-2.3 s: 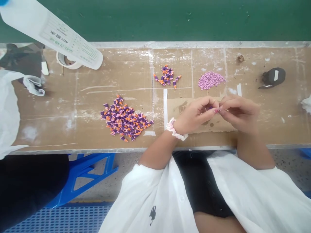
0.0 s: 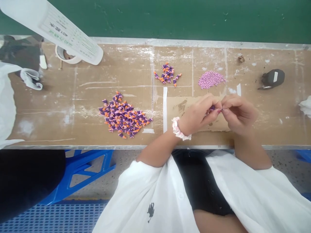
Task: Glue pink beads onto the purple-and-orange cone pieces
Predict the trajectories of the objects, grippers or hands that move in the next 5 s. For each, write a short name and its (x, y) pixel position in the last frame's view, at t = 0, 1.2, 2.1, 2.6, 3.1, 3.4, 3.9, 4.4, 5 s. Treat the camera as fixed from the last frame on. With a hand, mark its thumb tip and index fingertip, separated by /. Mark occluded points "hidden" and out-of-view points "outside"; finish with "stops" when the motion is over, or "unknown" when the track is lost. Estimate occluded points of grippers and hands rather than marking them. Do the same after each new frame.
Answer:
purple-and-orange cone piece: (221, 109) (220, 109) (211, 94) (203, 88) (206, 92) (208, 95) (217, 107) (215, 109) (217, 109)
thin needle-like pick: hidden hidden (217, 109) (208, 114) (209, 114) (220, 109) (221, 109) (218, 110) (222, 105)
left hand: (222, 111)/(218, 113) (221, 111)/(217, 114) (212, 98)/(216, 96) (208, 90)/(205, 87) (213, 92)/(208, 95) (212, 93)/(208, 97) (223, 106)/(214, 108) (223, 109)/(212, 110) (220, 108)/(214, 107)
right hand: (222, 110)/(222, 114) (221, 111)/(225, 115) (218, 112)/(221, 116) (212, 118)/(215, 119) (213, 116)/(215, 118) (223, 109)/(228, 112) (220, 110)/(225, 114) (217, 112)/(222, 116) (219, 110)/(222, 109)

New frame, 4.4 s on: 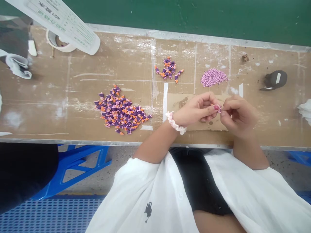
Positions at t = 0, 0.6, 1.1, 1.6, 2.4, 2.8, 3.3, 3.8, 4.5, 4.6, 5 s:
purple-and-orange cone piece: (219, 108) (220, 108) (214, 95) (172, 73) hidden hidden hidden hidden hidden hidden hidden
purple-and-orange cone piece: hidden hidden hidden hidden hidden hidden (228, 105) (224, 112) (189, 75) (189, 75) (202, 81)
thin needle-like pick: (221, 109) (226, 104) (224, 101) (223, 102) (232, 102) (235, 101) hidden hidden (224, 81) (224, 81) (227, 79)
left hand: (227, 108)/(214, 109) (224, 107)/(217, 106) (217, 92)/(212, 93) (179, 78)/(175, 66) (122, 103)/(127, 100) (127, 92)/(132, 93) (235, 110)/(221, 111) (230, 119)/(224, 116) (194, 74)/(190, 77) (194, 74)/(190, 73) (206, 81)/(204, 82)
right hand: (220, 111)/(224, 116) (222, 109)/(226, 108) (227, 105)/(230, 103) (225, 105)/(225, 106) (234, 105)/(236, 108) (236, 103)/(239, 108) (233, 111)/(232, 95) (226, 114)/(230, 112) (226, 86)/(224, 83) (226, 85)/(224, 83) (227, 81)/(229, 84)

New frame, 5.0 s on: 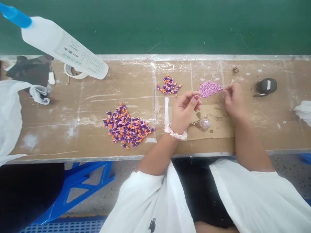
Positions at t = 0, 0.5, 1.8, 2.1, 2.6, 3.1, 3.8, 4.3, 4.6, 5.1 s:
purple-and-orange cone piece: (198, 96) (217, 114) (220, 116) (220, 117) (203, 99) (204, 101) (214, 113) (216, 115) stops
thin needle-like pick: (222, 89) hidden hidden hidden (210, 124) (209, 123) (220, 115) (219, 116) stops
left hand: (201, 97)/(200, 96) (222, 115)/(219, 116) (219, 119)/(218, 121) (218, 119)/(218, 120) (207, 102)/(206, 96) (210, 102)/(205, 104) (219, 112)/(212, 111) (220, 113)/(211, 113) (224, 118)/(209, 114) (224, 117)/(209, 114)
right hand: (222, 91)/(224, 93) (220, 115)/(220, 115) (219, 118)/(224, 122) (218, 119)/(222, 122) (215, 126)/(218, 129) (213, 124)/(217, 128) (221, 117)/(225, 120) (219, 118)/(222, 121) stops

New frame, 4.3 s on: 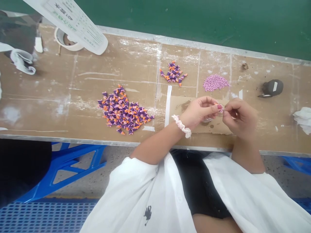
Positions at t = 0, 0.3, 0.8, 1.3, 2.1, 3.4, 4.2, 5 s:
purple-and-orange cone piece: (221, 109) (219, 110) (219, 110) (220, 104) (184, 72) hidden hidden hidden
purple-and-orange cone piece: hidden hidden hidden hidden hidden hidden (213, 99) (193, 87)
thin needle-like pick: (224, 111) (222, 112) (222, 112) (226, 107) (230, 100) (224, 108) (229, 107) (233, 88)
left hand: (228, 106)/(216, 106) (230, 112)/(213, 108) (231, 111)/(214, 108) (225, 104)/(221, 100) (183, 78)/(180, 71) (134, 106)/(139, 105) (213, 97)/(220, 90) (194, 83)/(197, 81)
right hand: (223, 113)/(226, 116) (223, 112)/(225, 116) (222, 114)/(224, 117) (226, 109)/(229, 110) (237, 102)/(236, 102) (225, 108)/(233, 117) (227, 108)/(234, 112) (237, 88)/(236, 88)

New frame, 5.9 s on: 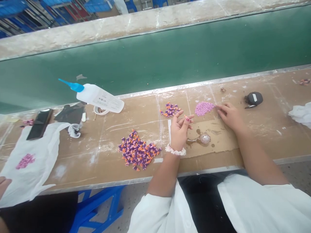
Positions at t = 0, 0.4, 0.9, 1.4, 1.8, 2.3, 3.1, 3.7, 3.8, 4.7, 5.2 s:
purple-and-orange cone piece: (189, 119) (187, 118) (190, 119) (195, 121) (208, 127) (209, 129) (208, 131) (210, 132) (210, 132) (211, 133) (205, 127)
thin needle-like pick: (215, 106) (217, 108) (217, 108) (217, 110) (210, 126) hidden hidden hidden hidden hidden (212, 131)
left hand: (190, 116)/(183, 111) (187, 116)/(180, 113) (189, 118)/(188, 120) (195, 123)/(197, 121) (209, 131)/(209, 128) (208, 131)/(209, 132) (209, 131)/(208, 134) (210, 132)/(209, 136) (210, 133)/(210, 137) (212, 134)/(211, 136) (206, 129)/(208, 128)
right hand: (219, 111)/(215, 107) (222, 110)/(219, 110) (219, 111)/(219, 113) (219, 111)/(222, 110) (212, 128)/(215, 122) (211, 131)/(211, 126) (210, 132)/(211, 135) (211, 134)/(214, 136) (211, 134)/(214, 136) (211, 133)/(216, 136) (213, 132)/(216, 135)

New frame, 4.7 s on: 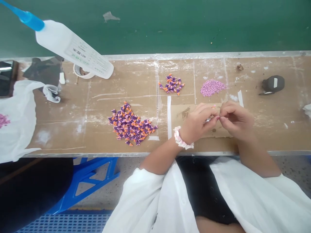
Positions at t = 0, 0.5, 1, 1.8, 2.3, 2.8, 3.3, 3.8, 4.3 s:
purple-and-orange cone piece: (218, 117) (213, 109) (203, 99) (204, 99) (216, 115) (217, 116) (216, 116) (211, 109) hidden
thin needle-like pick: hidden (219, 115) (212, 121) (214, 117) (222, 117) (221, 117) (220, 118) (223, 112) hidden
left hand: (220, 118)/(216, 121) (215, 111)/(216, 111) (207, 103)/(208, 92) (210, 102)/(206, 97) (222, 114)/(213, 113) (222, 116)/(213, 114) (223, 116)/(211, 115) (216, 111)/(211, 106) (178, 84)/(174, 77)
right hand: (218, 117)/(223, 121) (221, 116)/(224, 120) (215, 123)/(219, 128) (217, 119)/(219, 124) (224, 115)/(228, 120) (223, 117)/(225, 121) (221, 118)/(221, 122) (225, 113)/(228, 115) (226, 106)/(237, 109)

